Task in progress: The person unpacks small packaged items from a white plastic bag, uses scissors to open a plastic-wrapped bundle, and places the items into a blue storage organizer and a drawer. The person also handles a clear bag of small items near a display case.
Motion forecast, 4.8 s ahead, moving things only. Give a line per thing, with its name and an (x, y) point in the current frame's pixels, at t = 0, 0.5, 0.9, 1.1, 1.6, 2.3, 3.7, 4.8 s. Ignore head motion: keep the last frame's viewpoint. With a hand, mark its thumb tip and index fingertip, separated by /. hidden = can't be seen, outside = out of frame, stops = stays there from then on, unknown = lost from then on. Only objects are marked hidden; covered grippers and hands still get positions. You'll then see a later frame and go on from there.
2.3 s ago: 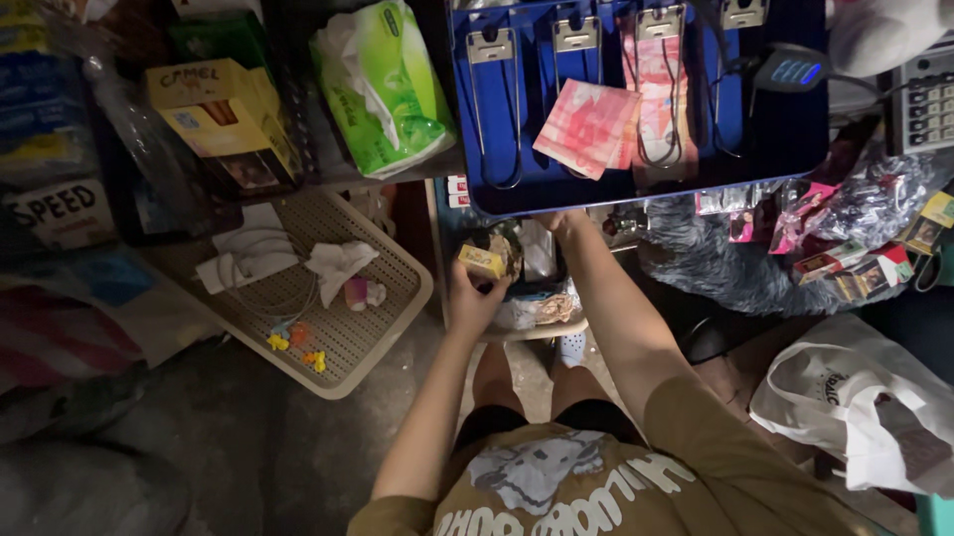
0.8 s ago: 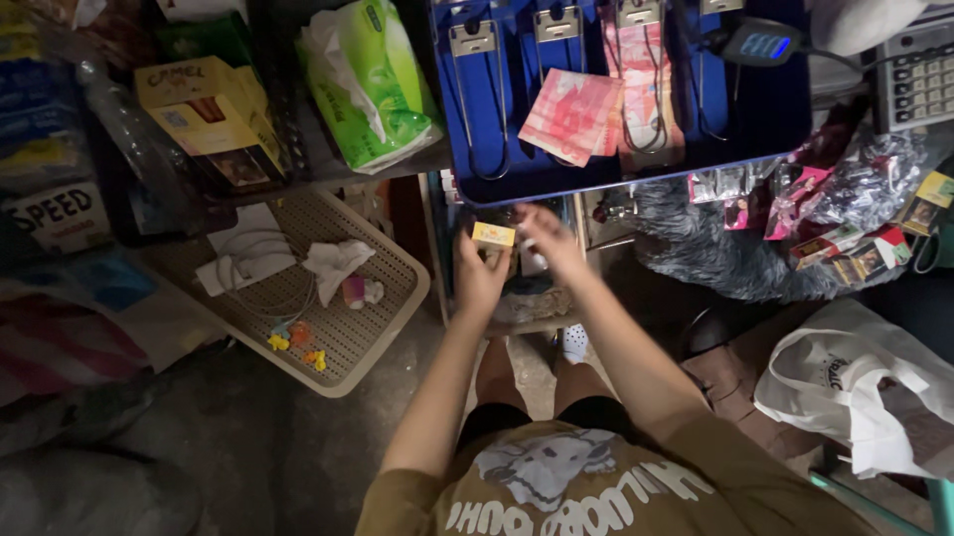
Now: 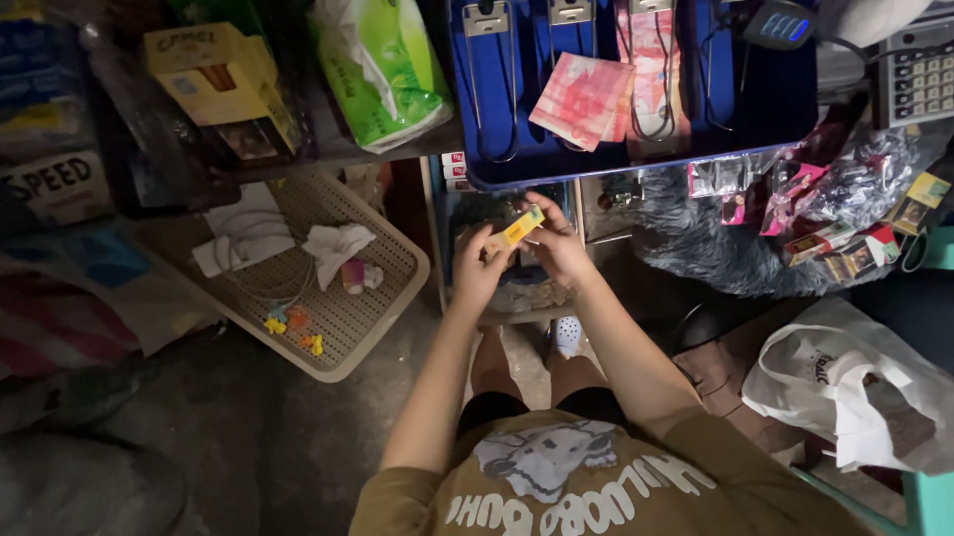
yellow cigarette pack: (520, 228) (531, 194) hidden hidden hidden hidden hidden hidden
yellow cigarette pack: (920, 201) (920, 201) (920, 201) (920, 201) (920, 201) (917, 187) outside hidden
yellow cigarette pack: (847, 261) (847, 261) (847, 261) (847, 261) hidden hidden (882, 240) (501, 250)
left hand: (508, 249)/(492, 226) (493, 242)/(475, 221) (473, 254)/(457, 232) (479, 253)/(466, 232) (624, 263)/(630, 247) (801, 252)/(809, 241) (915, 254)/(949, 230) (510, 256)/(499, 228)
right hand: (530, 232)/(531, 200) (534, 192)/(538, 186) (535, 145)/(515, 139) (538, 160)/(519, 151) (671, 252)/(666, 237) (876, 207)/(941, 201) (941, 224)/outside (543, 195)/(540, 189)

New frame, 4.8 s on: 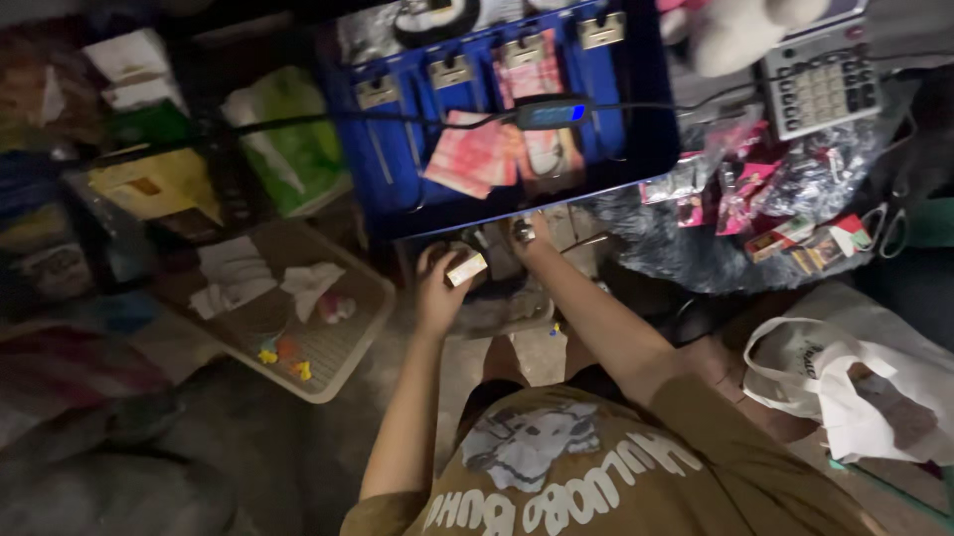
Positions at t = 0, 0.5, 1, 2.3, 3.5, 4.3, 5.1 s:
yellow cigarette pack: (465, 270) (456, 278) (478, 239) (491, 218) hidden hidden hidden
white and red cigarette pack: (780, 238) (780, 238) (780, 238) (780, 238) (780, 238) (743, 238) hidden
white and red cigarette pack: (812, 256) (812, 256) (812, 256) (812, 256) hidden (847, 260) (553, 217)
left hand: (469, 277)/(455, 252) (460, 285)/(444, 261) (483, 248)/(467, 229) (484, 278)/(479, 260) (666, 268)/(674, 252) (718, 252)/(717, 229) (487, 247)/(482, 220)
right hand: (508, 211)/(506, 205) (485, 195)/(486, 189) (513, 246)/(500, 220) (504, 220)/(501, 204) (751, 265)/(767, 253) (806, 261)/(827, 242) (547, 230)/(552, 212)

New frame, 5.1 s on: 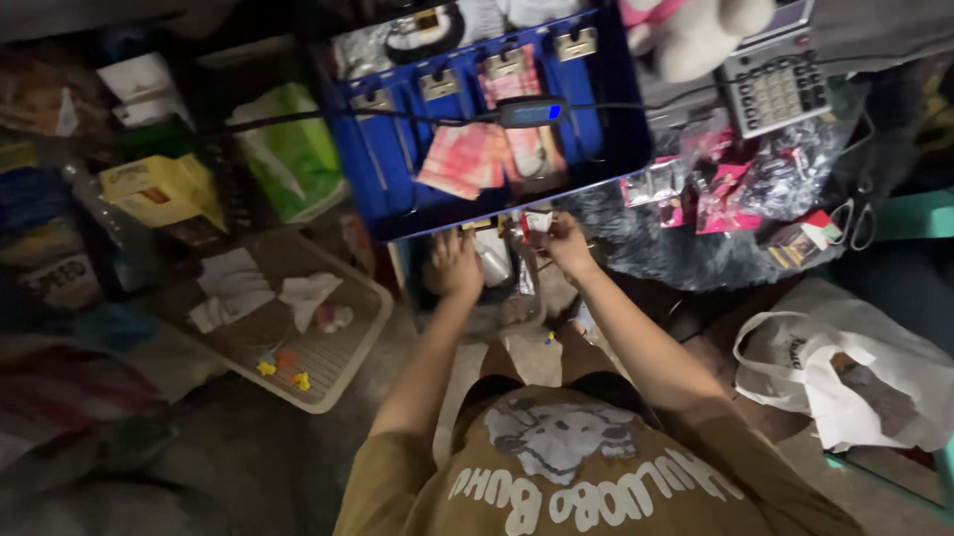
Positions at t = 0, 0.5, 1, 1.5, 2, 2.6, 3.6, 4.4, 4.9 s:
white and red cigarette pack: hidden hidden hidden (451, 247) (433, 265) (431, 245) (423, 246) (424, 243) (424, 255)
white and red cigarette pack: (537, 223) hidden hidden hidden hidden hidden hidden hidden (420, 241)
left hand: (475, 256)/(470, 229) (459, 243)/(453, 225) (456, 238)/(453, 222) (453, 263)/(445, 240) (445, 278)/(427, 253) (429, 251)/(426, 226) (424, 249)/(416, 231) (432, 265)/(415, 241) (435, 280)/(425, 263)
right hand: (532, 237)/(535, 220) (516, 229)/(527, 230) (458, 208)/(455, 193) (492, 203)/(492, 185) (448, 220)/(445, 212) (447, 240)/(438, 230) (455, 293)/(448, 267) (442, 274)/(445, 252) (442, 264)/(447, 254)

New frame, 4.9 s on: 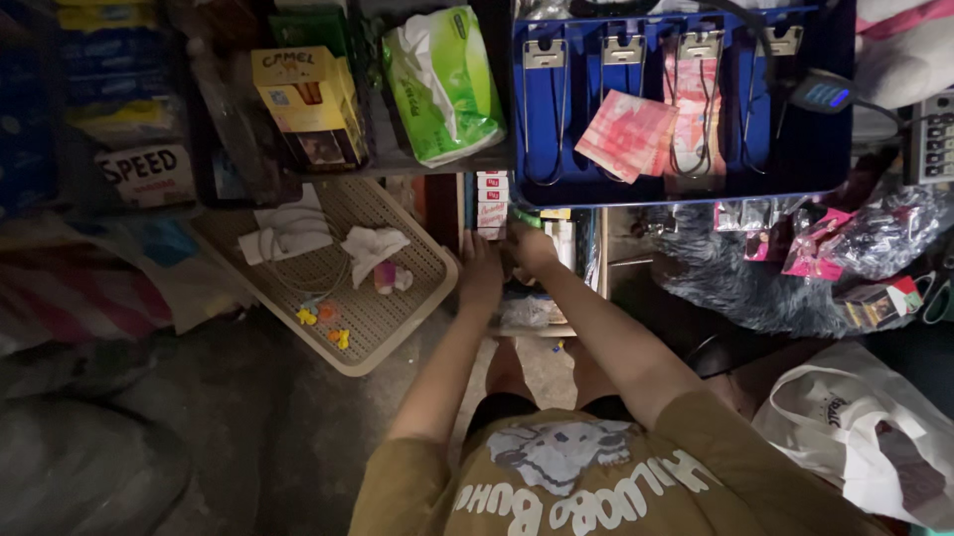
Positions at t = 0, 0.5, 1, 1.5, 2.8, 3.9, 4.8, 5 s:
white and red cigarette pack: (492, 214) (495, 222) (502, 216) (522, 232) hidden hidden hidden hidden
pair of red-topped cigarette packs: (882, 304) (882, 304) (882, 304) (882, 304) (882, 304) (866, 294) (837, 291) (758, 280)
left hand: (492, 259)/(485, 239) (495, 267)/(489, 238) (494, 271)/(491, 242) (494, 270)/(492, 241) (594, 275)/(602, 243) (842, 303)/(837, 276) (790, 296)/(815, 252) (713, 297)/(734, 256)
right hand: (503, 244)/(509, 235) (512, 250)/(501, 221) (516, 232)/(506, 196) (549, 215)/(552, 213) (597, 253)/(592, 243) (849, 314)/(870, 302) (847, 334)/(851, 279) (750, 307)/(774, 257)

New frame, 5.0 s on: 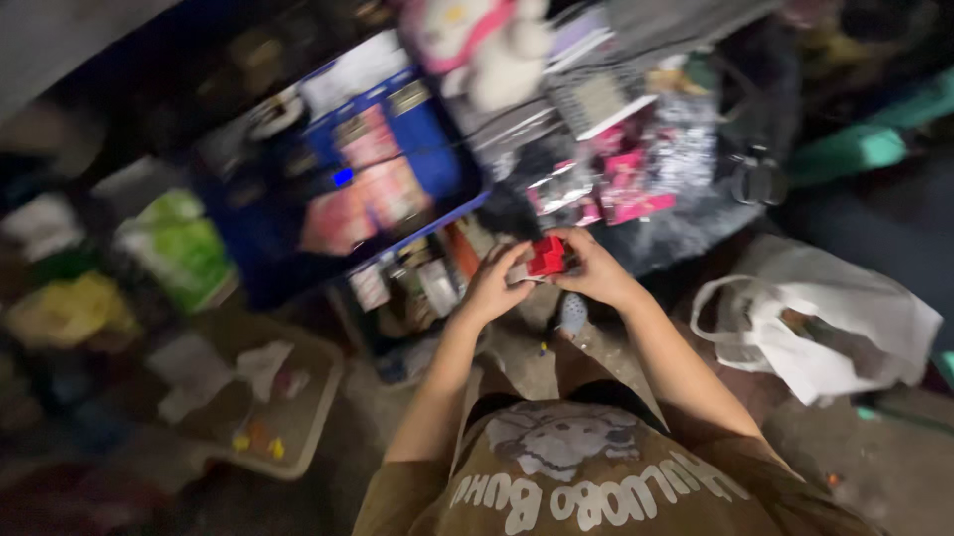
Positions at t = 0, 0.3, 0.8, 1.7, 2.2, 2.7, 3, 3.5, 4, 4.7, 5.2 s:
pair of red-topped cigarette packs: (544, 258) (485, 275) (498, 288) hidden hidden hidden hidden hidden (386, 252) stops
clear bag of small silver items: (681, 141) (681, 141) (681, 141) (681, 141) (681, 141) (681, 141) (681, 141) (681, 141) (681, 141) (666, 130) (718, 199)
left hand: (529, 284)/(525, 244) (435, 274)/(427, 262) (383, 221)/(380, 215) (390, 279)/(389, 268) (379, 259)/(357, 249) (396, 299)/(377, 281) (387, 303)/(368, 285) (421, 298)/(410, 281) (546, 279)/(543, 260) (616, 222)/(612, 206) (710, 205)/(675, 141)
right hand: (552, 282)/(548, 233) (492, 294)/(492, 259) (502, 309)/(507, 279) (387, 250)/(381, 234) (419, 263)/(420, 250) (403, 231)/(397, 219) (409, 227)/(405, 218) (461, 274)/(458, 271) (632, 233)/(635, 226) (702, 108)/(699, 113) (771, 203)/(766, 206)

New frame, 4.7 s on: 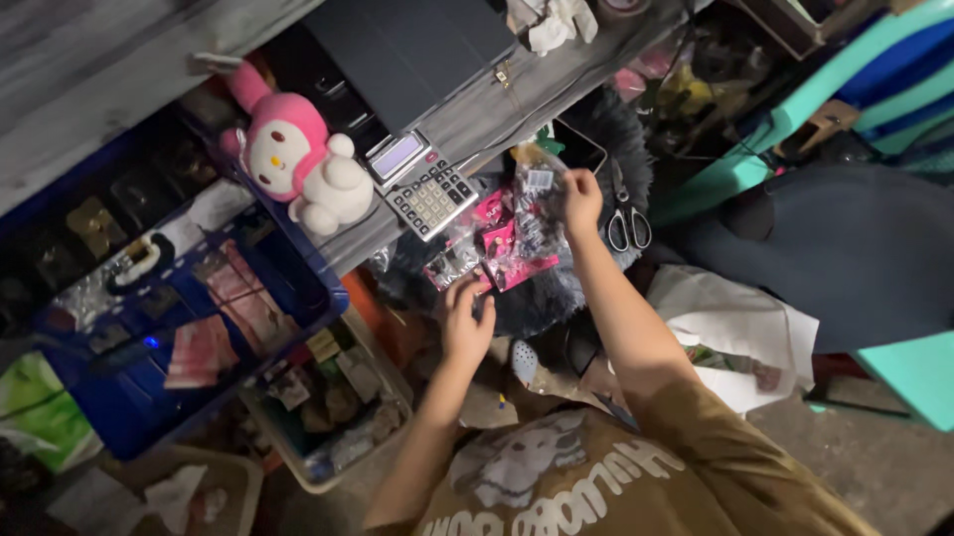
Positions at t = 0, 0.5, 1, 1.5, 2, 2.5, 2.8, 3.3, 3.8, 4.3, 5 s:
clear bag of small silver items: (540, 197) (572, 265) (488, 335) (375, 456) outside outside outside outside outside outside outside
left hand: (490, 298)/(482, 285) (563, 273)/(525, 220) (456, 319)/(467, 313) (328, 485)/(341, 468) outside outside outside outside outside outside unknown
right hand: (566, 174)/(564, 179) (617, 263)/(614, 265) (511, 305)/(505, 303) (396, 398)/(389, 399) outside outside outside outside outside outside outside

